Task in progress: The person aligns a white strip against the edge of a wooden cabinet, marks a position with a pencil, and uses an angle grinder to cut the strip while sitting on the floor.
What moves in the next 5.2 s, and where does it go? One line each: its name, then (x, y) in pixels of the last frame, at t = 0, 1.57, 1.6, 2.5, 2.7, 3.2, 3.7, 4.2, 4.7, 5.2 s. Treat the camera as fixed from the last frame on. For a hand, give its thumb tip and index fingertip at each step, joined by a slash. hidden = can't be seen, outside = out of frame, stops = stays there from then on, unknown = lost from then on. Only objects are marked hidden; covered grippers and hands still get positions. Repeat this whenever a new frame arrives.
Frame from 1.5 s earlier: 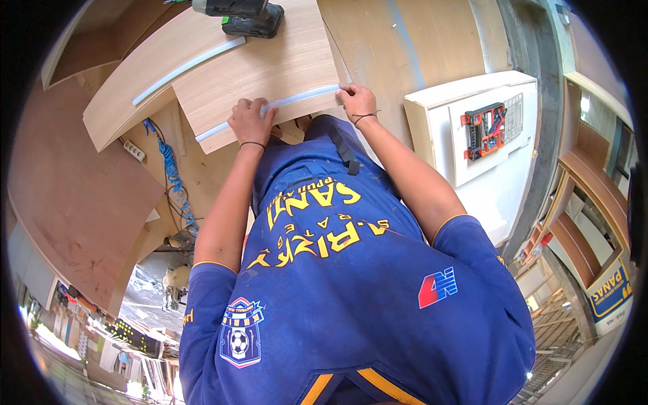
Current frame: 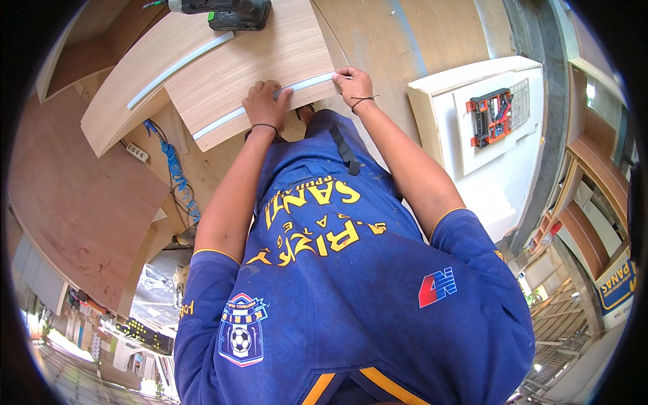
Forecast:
left hand: (290, 92)/(278, 89) (292, 92)/(277, 96) (292, 92)/(277, 96) (270, 100)/(252, 105) (271, 99)/(255, 104) (210, 133)/(206, 137) (218, 123)/(219, 123) (218, 121)/(220, 122) (221, 119)/(223, 118) (223, 119)/(225, 119)
right hand: (333, 76)/(337, 75) (320, 83)/(333, 70) (320, 84)/(334, 71) (286, 92)/(289, 54) (288, 95)/(289, 56) (246, 113)/(238, 82) (232, 114)/(224, 83) (234, 113)/(223, 88) (227, 114)/(214, 94) (225, 115)/(210, 95)

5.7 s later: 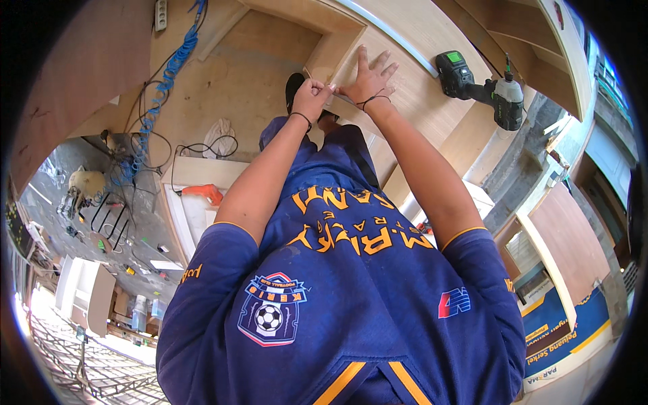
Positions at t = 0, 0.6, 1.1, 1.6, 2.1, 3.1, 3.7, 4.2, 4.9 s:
long white strip: (350, 99) (347, 93) (348, 94) (358, 100) (372, 112) (376, 112) (369, 110) (384, 118) (386, 118)
thin pencil: (309, 75) (309, 76) (307, 75) (309, 74) hidden hidden hidden hidden (314, 87)
left hand: (333, 87)/(324, 91) (331, 86)/(318, 91) (335, 86)/(323, 91) (344, 92)/(319, 89) (338, 90)/(314, 88) (333, 86)/(308, 80) (330, 86)/(306, 81) (326, 83)/(311, 85) (325, 86)/(319, 85)

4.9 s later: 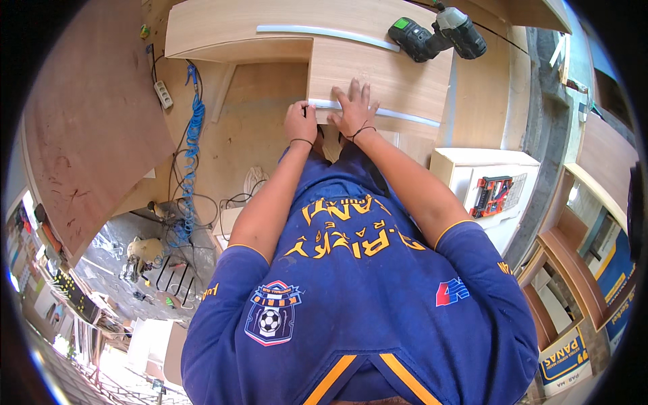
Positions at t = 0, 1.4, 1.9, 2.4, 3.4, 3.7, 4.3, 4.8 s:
long white strip: (380, 111) (378, 112) (378, 111) (379, 111) (379, 110) (380, 110) (327, 99) (324, 101)
thin pencil: (305, 110) hidden hidden hidden hidden hidden (319, 104) (318, 104)
left hand: (313, 106)/(309, 107) (313, 105)/(310, 110) (315, 104)/(312, 108) (320, 107)/(317, 107) (327, 104)/(325, 106) (327, 102)/(324, 105) (326, 104)/(322, 103) (321, 103)/(320, 102)
right hand: (333, 115)/(337, 90) (335, 112)/(333, 107) (336, 110)/(334, 105) (337, 108)/(336, 105) (341, 107)/(340, 102) (341, 106)/(341, 101) (332, 102)/(332, 67) (330, 104)/(329, 70)

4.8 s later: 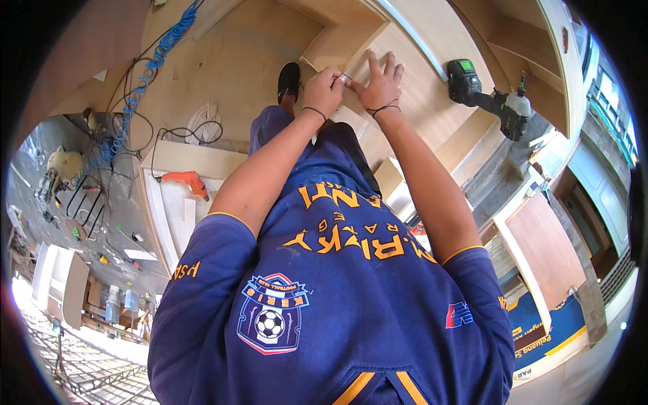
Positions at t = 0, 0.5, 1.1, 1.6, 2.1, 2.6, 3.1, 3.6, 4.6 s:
long white strip: (346, 78) (347, 79) (345, 78) (352, 82) (371, 101) (395, 117) (400, 125) stops
long white strip: (412, 32) (412, 32) (412, 32) (412, 32) (412, 32) (412, 32) (412, 32) (412, 32) (390, 32)
thin pencil: (337, 77) (336, 77) (334, 78) (312, 63) (314, 63) hidden hidden hidden hidden
left hand: (341, 78)/(339, 76) (344, 76)/(340, 76) (341, 79)/(335, 79) (341, 77)/(334, 74) (339, 81)/(323, 76) (336, 75)/(325, 61) (358, 85)/(360, 78) (400, 66)/(406, 62) (390, 49)/(371, 56)
right hand: (349, 83)/(370, 53) (350, 82)/(371, 56) (345, 82)/(367, 52) (354, 88)/(369, 52) (368, 101)/(390, 74) (384, 141)/(402, 126) (368, 203)/(377, 199) (390, 209)/(389, 207) (487, 149)/(485, 141)

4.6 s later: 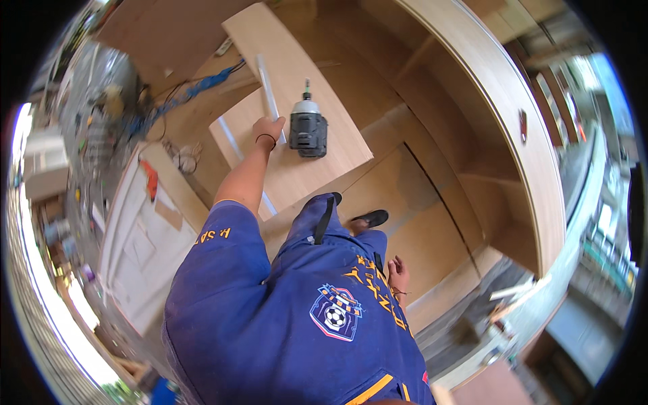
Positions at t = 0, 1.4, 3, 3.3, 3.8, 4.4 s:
long white strip: (270, 98) (318, 181) (312, 157) (314, 156) (318, 160) (308, 152)
black and green cordless drill: (308, 129) (315, 122) (362, 77) stops
left hand: (282, 120)/(271, 126) (363, 229)/(360, 235) (316, 171)/(311, 174) (318, 169)/(311, 174) (312, 163)/(306, 167) (307, 155)/(300, 159)
right hand: (390, 261)/(395, 256) (305, 137)/(295, 117) (357, 83)/(357, 80) stops

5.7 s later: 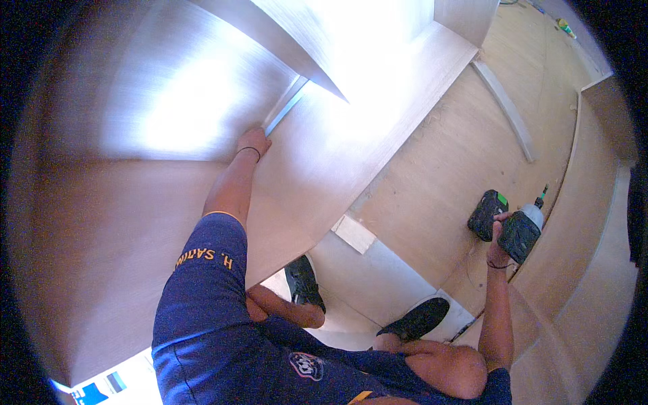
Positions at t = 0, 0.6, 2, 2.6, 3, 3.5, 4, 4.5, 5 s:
long white strip: (275, 122) (273, 115) (296, 85) (270, 117) (270, 117) (269, 119) (267, 120) (265, 122) (270, 118)
left hand: (267, 140)/(260, 137) (269, 123)/(262, 123) (296, 89)/(288, 88) (296, 85)/(289, 88) (294, 89)/(288, 91) (292, 91)/(286, 92) (289, 92)/(283, 90) (288, 92)/(281, 90) (255, 143)/(250, 143)
right hand: (494, 219)/(501, 215) (494, 222)/(516, 210) (496, 224)/(517, 211) (498, 226)/(518, 214) (500, 226)/(517, 216) (498, 225)/(510, 216) (497, 226)/(513, 216) (497, 226)/(506, 220) (498, 226)/(518, 213)

